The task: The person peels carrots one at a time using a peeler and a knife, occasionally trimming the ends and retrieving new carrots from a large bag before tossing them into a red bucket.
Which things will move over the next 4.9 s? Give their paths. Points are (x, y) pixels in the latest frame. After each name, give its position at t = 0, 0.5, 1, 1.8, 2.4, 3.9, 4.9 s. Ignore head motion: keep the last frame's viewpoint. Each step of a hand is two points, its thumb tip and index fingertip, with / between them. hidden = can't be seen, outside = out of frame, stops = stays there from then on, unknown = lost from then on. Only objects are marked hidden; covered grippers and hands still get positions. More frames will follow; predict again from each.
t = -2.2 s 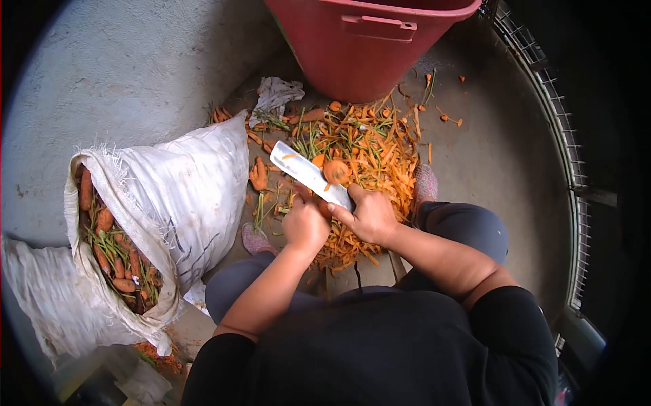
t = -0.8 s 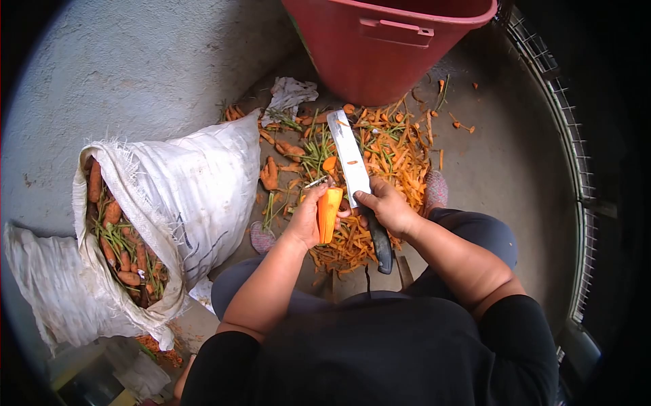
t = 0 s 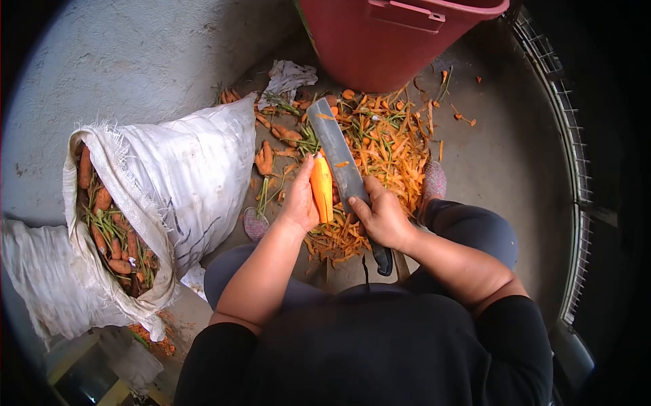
large knife with black handle: (350, 185) (341, 191) (343, 192) (339, 174) (333, 184) (363, 165) (374, 179)
peeled carrot: (321, 188) (318, 188) (316, 182) (309, 181) (309, 177) hidden hidden
left hand: (306, 158)/(333, 159) (301, 155)/(323, 152) (295, 151)/(318, 148) (279, 151)/(310, 154) (276, 153)/(295, 149) unknown
right hand: (352, 200)/(359, 194) (348, 211)/(358, 203) (349, 208)/(359, 202) (345, 198)/(354, 191) (345, 207)/(353, 201) (363, 187)/(370, 172) (353, 190)/(364, 185)

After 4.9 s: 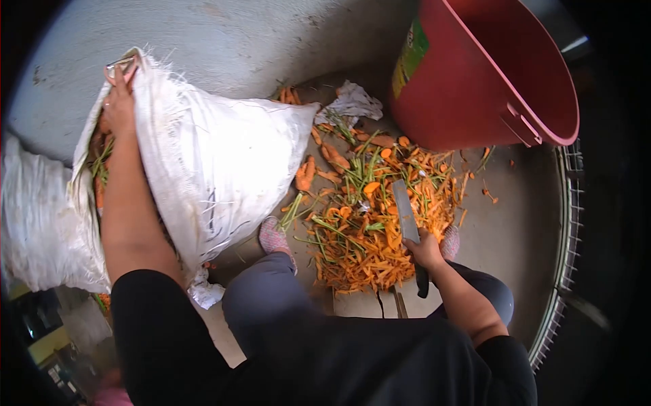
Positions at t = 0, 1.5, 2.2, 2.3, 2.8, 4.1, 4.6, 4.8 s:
large knife with black handle: (410, 231) (432, 317) (413, 267) stops
pink Y-shaped peeler: (122, 69) (455, 253) (487, 214) (486, 212) (474, 214) (445, 274) (462, 249) (459, 269)
large thick carrot: hidden (440, 297) (421, 263) (425, 255) (414, 236) (426, 268) (421, 290) (419, 289)
left hand: (130, 88)/(117, 66) (449, 284)/(446, 235) (430, 248)/(432, 251) (429, 242)/(431, 245) (409, 227)/(418, 229) (420, 254)/(431, 257) (418, 279)/(427, 279) (421, 278)/(429, 273)
right hand: (403, 241)/(410, 238) (456, 266)/(421, 275) (483, 235)/(478, 231) (480, 234)/(476, 229) (480, 241)/(485, 217) (466, 252)/(467, 249) (490, 222)/(488, 228) (485, 236)/(484, 247)

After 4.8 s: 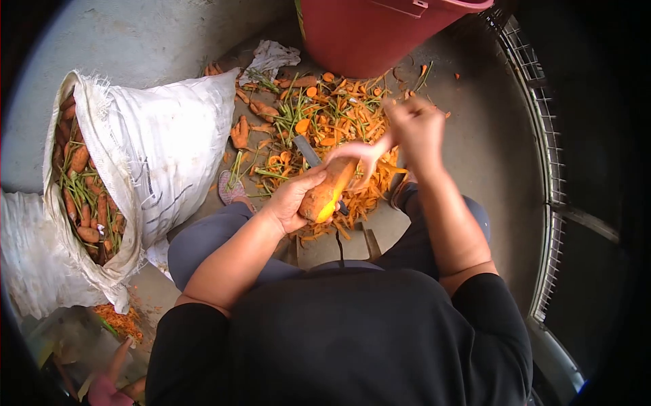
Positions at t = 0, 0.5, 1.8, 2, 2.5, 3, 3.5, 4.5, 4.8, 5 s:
pink Y-shaped peeler: (370, 153) (349, 174) (365, 153) (371, 139) (370, 136) (357, 150) (345, 180) (357, 155) (357, 147) (341, 174)
left hand: (322, 170)/(341, 169) (321, 171)/(337, 168) (317, 172)/(332, 169) (316, 172)/(332, 170) (315, 170)/(333, 175) (314, 170)/(332, 177) (319, 170)/(337, 173) (317, 168)/(328, 170) stops
right hand: (385, 108)/(393, 122) (361, 122)/(372, 132) (377, 115)/(385, 120) (383, 103)/(390, 115) (383, 102)/(390, 113) (368, 109)/(377, 118) (351, 124)/(362, 134) (365, 112)/(374, 123) (364, 110)/(371, 121) (352, 123)/(360, 129)

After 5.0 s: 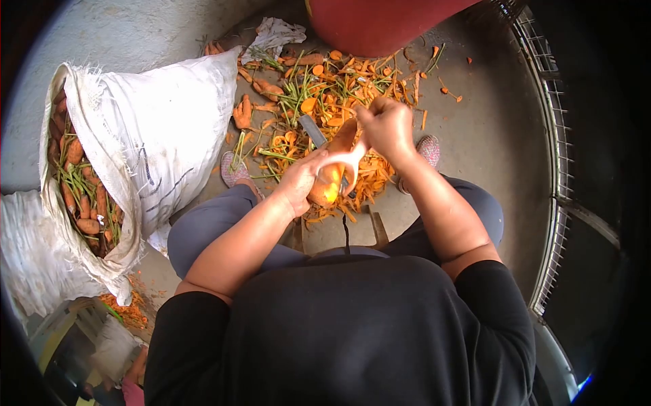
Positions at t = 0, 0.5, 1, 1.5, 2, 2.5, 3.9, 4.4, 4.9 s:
pink Y-shaped peeler: (351, 159) (358, 140) (393, 103) (412, 98) (376, 178) (371, 200) (347, 225) (345, 235) (342, 237)
large thick carrot: (333, 168) (329, 170) (333, 170) (336, 176) (337, 230) (333, 239) (334, 222) stops
left hand: (325, 150)/(337, 149) (320, 150)/(335, 154) (323, 155)/(340, 160) (332, 159)/(349, 157) (329, 204)/(347, 208) (330, 218)/(350, 217) (329, 203)/(348, 202) (330, 197)/(354, 201) (329, 198)/(352, 208)
right hand: (364, 105)/(372, 112) (368, 95)/(378, 109) (411, 75)/(414, 85) (433, 74)/(436, 85) (404, 128)/(412, 136) (397, 153)/(403, 154) (365, 162)/(376, 165) (362, 170)/(373, 178) (353, 172)/(366, 175)

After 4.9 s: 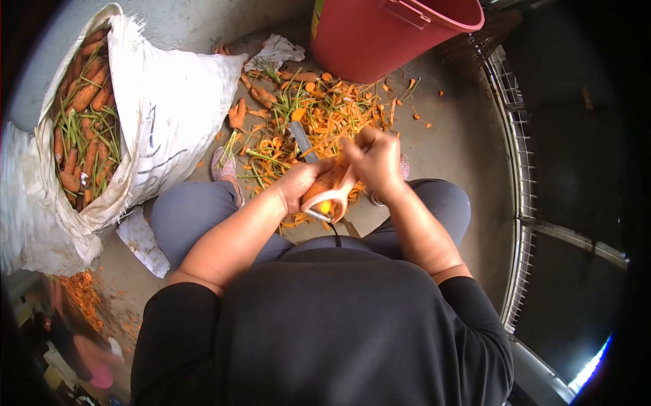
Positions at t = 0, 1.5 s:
pink Y-shaped peeler: (340, 193) (353, 157)
right hand: (354, 134)/(362, 140) (373, 115)/(379, 122)

